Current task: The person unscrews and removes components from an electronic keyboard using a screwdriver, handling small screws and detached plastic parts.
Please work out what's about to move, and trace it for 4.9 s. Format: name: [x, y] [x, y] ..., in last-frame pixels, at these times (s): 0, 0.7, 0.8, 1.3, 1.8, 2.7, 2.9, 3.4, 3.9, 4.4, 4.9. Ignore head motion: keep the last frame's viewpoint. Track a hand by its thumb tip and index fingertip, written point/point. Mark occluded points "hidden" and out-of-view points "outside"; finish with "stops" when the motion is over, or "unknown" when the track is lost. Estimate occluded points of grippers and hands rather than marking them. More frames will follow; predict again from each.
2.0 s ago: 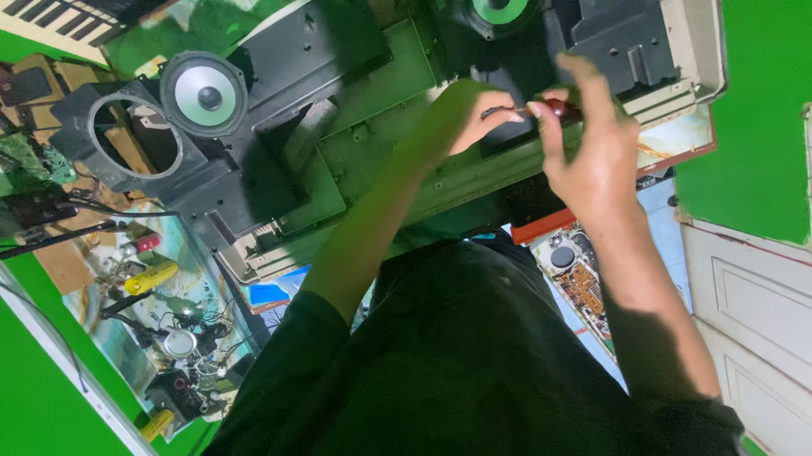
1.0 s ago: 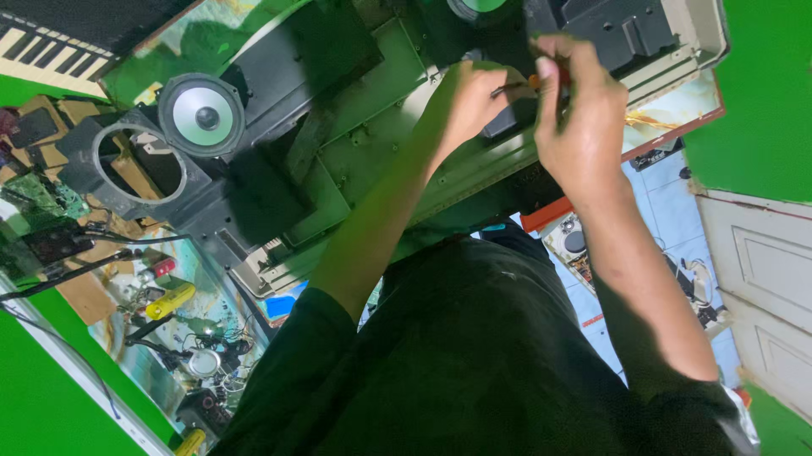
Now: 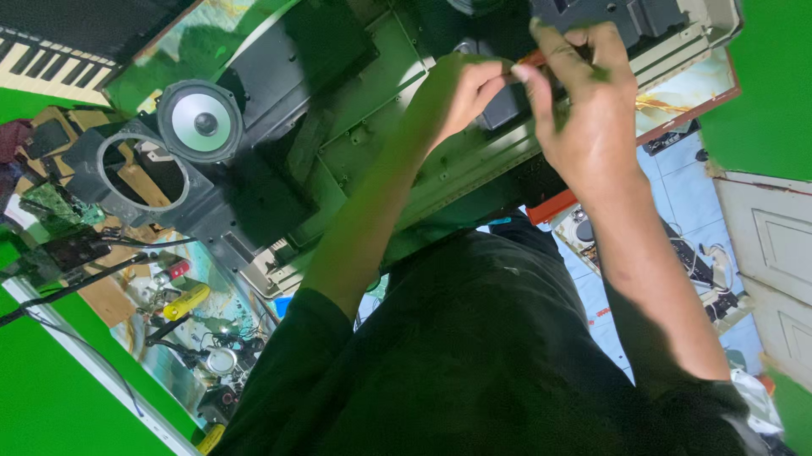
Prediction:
orange-handled screwdriver: [529, 62] [545, 67] [551, 67] [540, 58] [557, 50] [546, 57] [539, 64] [554, 30] [542, 47] [569, 21] [571, 33]
left hand: [502, 84]/[511, 72] [516, 86]/[518, 75] [511, 91]/[523, 74] [505, 81]/[512, 77] [503, 76]/[505, 72] [463, 94]/[458, 90] [466, 98]/[458, 98] [465, 102]/[456, 88] [464, 100]/[456, 92] [466, 100]/[457, 96] [466, 101]/[458, 99]
right hand: [532, 74]/[540, 30] [543, 58]/[565, 55] [540, 54]/[550, 32] [535, 62]/[544, 55] [573, 55]/[569, 49] [550, 60]/[551, 55] [542, 66]/[543, 60] [504, 46]/[495, 63] [499, 55]/[496, 69] [517, 33]/[510, 53] [518, 45]/[507, 58]

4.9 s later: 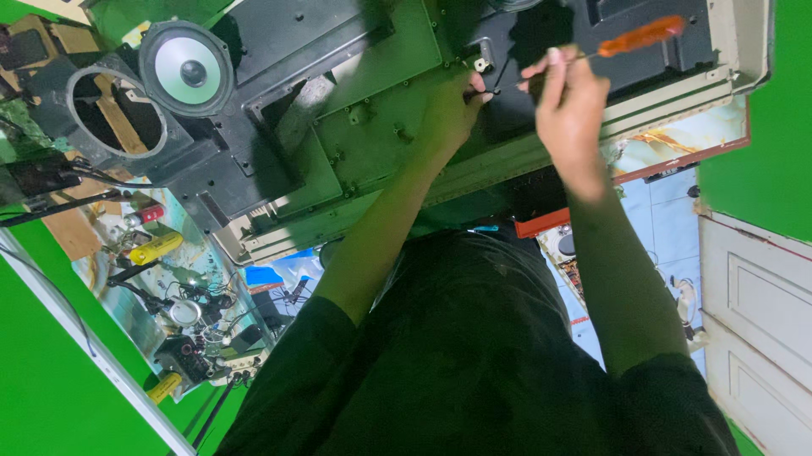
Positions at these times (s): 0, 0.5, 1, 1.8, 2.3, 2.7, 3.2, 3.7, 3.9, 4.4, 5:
orange-handled screwdriver: [609, 48] [580, 63] [578, 70] [572, 76] [577, 56] [603, 23] [607, 50] [558, 128] [588, 116] [577, 111] [570, 87]
right hand: [553, 51]/[540, 62] [535, 61]/[530, 67] [535, 66]/[530, 72] [533, 71]/[524, 82] [537, 58]/[528, 71] [579, 16]/[565, 41] [555, 50]/[543, 63] [531, 101]/[521, 99] [550, 93]/[536, 94] [539, 91]/[529, 93] [534, 77]/[527, 82]

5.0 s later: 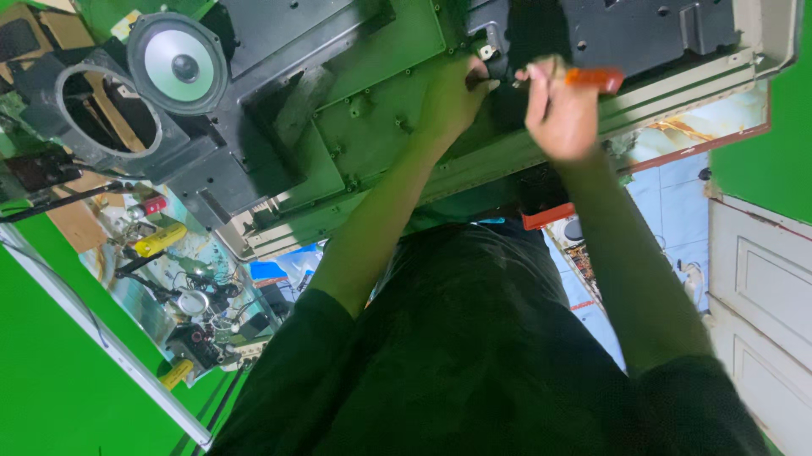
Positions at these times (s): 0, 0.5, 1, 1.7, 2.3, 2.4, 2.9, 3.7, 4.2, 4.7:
orange-handled screwdriver: [574, 77] [604, 82] [596, 88] [639, 52] [688, 90] [683, 87] [682, 61] [580, 80] [560, 68] [564, 70]
left hand: [493, 86]/[481, 80] [495, 84]/[482, 78] [497, 87]/[485, 80] [494, 87]/[481, 81] [484, 75]/[489, 80] [481, 74]/[486, 82] [491, 66]/[498, 67] [482, 111]/[469, 86] [481, 115]/[466, 91] [480, 112]/[464, 81]
right hand: [535, 67]/[528, 73] [557, 71]/[547, 77] [553, 73]/[543, 79] [576, 45]/[562, 61] [615, 68]/[596, 78] [608, 66]/[586, 76] [608, 51]/[582, 62] [523, 68]/[512, 72] [510, 67]/[502, 74] [513, 65]/[506, 68]

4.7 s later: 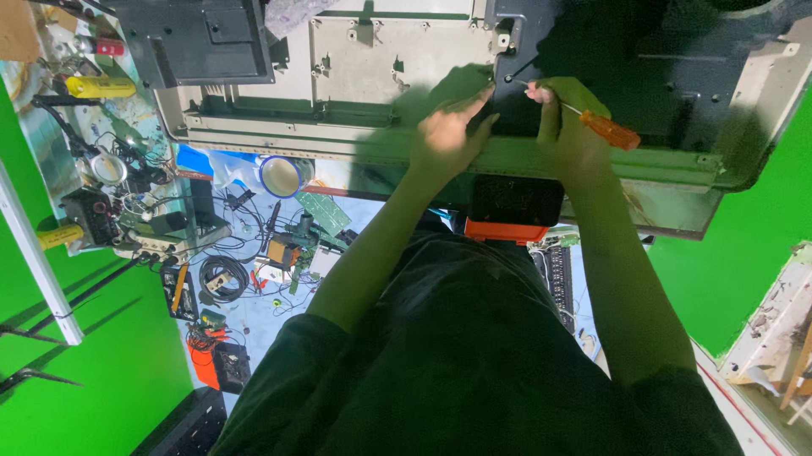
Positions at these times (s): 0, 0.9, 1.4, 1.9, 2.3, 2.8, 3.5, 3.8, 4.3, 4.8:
orange-handled screwdriver: [589, 119] [575, 96] [564, 79] [622, 153] [643, 270] [656, 290] [655, 276] [660, 284] [646, 225] [648, 213]
left hand: [496, 119]/[495, 82] [535, 94]/[567, 65] [564, 103]/[581, 60] [514, 158]/[520, 127] [526, 231]/[551, 220] [556, 254]/[560, 244] [566, 244]/[571, 231] [550, 221]/[560, 206] [491, 177]/[497, 147] [510, 186]/[512, 156]
right hand: [547, 90]/[540, 90] [517, 102]/[523, 89] [548, 94]/[555, 73] [613, 150]/[617, 133] [632, 268]/[637, 251] [647, 304]/[663, 278] [639, 286]/[644, 270] [647, 294]/[657, 277] [637, 225]/[646, 210] [638, 217]/[645, 202]

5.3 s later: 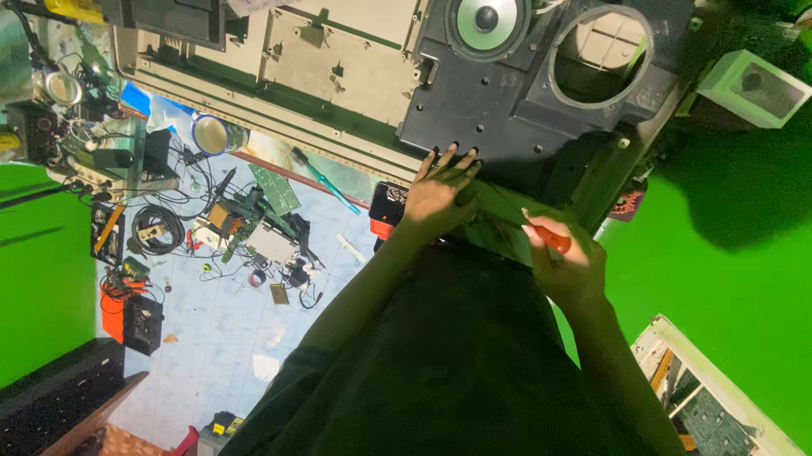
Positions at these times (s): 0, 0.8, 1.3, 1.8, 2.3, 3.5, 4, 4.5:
orange-handled screwdriver: [535, 232] [539, 237] [545, 234] [539, 239] [543, 229] [544, 221] [548, 201] [535, 190]
left hand: [478, 200]/[478, 162] [481, 201]/[482, 165] [471, 200]/[497, 180] [468, 199]/[499, 183] [477, 188]/[489, 165] [479, 196]/[489, 170] [485, 200]/[488, 170] [493, 192]/[514, 166]
right hand: [528, 229]/[535, 220] [532, 236]/[537, 226] [538, 237]/[544, 229] [530, 237]/[533, 228] [534, 227]/[540, 219] [536, 218]/[543, 213] [539, 201]/[545, 197] [522, 192]/[531, 184]

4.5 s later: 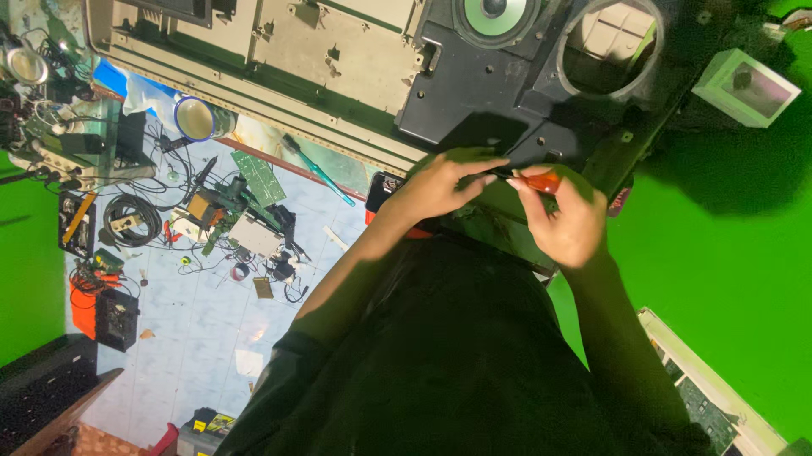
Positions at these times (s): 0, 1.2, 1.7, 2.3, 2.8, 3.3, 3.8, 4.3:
orange-handled screwdriver: [530, 180] [524, 166] [516, 184] [505, 183] [512, 173] [515, 179] [504, 175] [492, 191]
left hand: [487, 181]/[510, 155] [503, 188]/[520, 152] [506, 193]/[514, 172] [502, 190]/[511, 179] [511, 183]/[512, 164] [511, 183]/[517, 170] [501, 185]/[515, 162] [494, 195]/[496, 177]
right hand: [518, 182]/[528, 173] [533, 164]/[537, 143] [515, 192]/[512, 154] [511, 188]/[507, 168] [513, 183]/[514, 154] [521, 184]/[509, 154] [507, 182]/[519, 169] [489, 196]/[496, 171]

